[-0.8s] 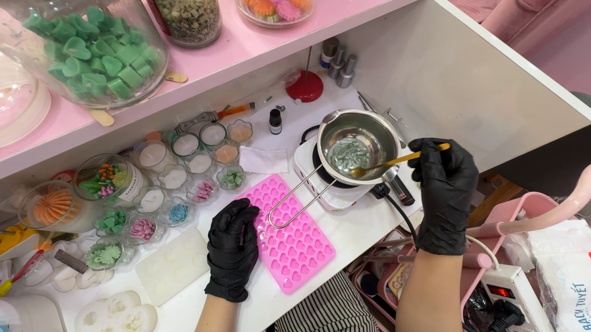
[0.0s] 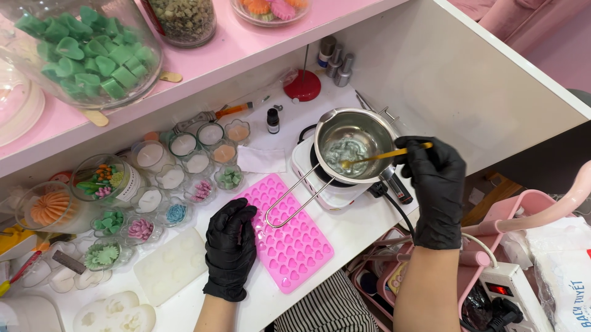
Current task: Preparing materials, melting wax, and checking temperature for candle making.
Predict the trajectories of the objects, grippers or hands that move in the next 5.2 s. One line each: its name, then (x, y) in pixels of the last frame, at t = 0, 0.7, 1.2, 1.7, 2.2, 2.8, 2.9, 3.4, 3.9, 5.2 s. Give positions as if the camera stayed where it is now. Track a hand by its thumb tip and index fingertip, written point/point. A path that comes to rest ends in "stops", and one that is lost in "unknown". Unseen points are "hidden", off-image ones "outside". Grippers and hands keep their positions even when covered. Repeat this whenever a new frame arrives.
gold stirring spoon: (386, 155) (391, 150) (381, 140) (379, 143) (385, 154) (386, 154) (391, 146) (390, 148) (389, 140) (394, 153)
left hand: (246, 223)/(253, 210) (245, 223)/(252, 210) (245, 223)/(252, 210) (246, 223)/(252, 211) (244, 223)/(251, 210) (244, 223)/(251, 210) (244, 223)/(252, 210) (244, 223)/(251, 211) (245, 223)/(251, 210) (323, 193)/(331, 203)
right hand: (411, 145)/(402, 140) (419, 140)/(406, 137) (406, 136)/(397, 129) (404, 138)/(395, 132) (413, 139)/(401, 135) (416, 139)/(404, 137) (421, 136)/(408, 134) (421, 137)/(408, 134) (417, 133)/(405, 128) (434, 144)/(421, 140)

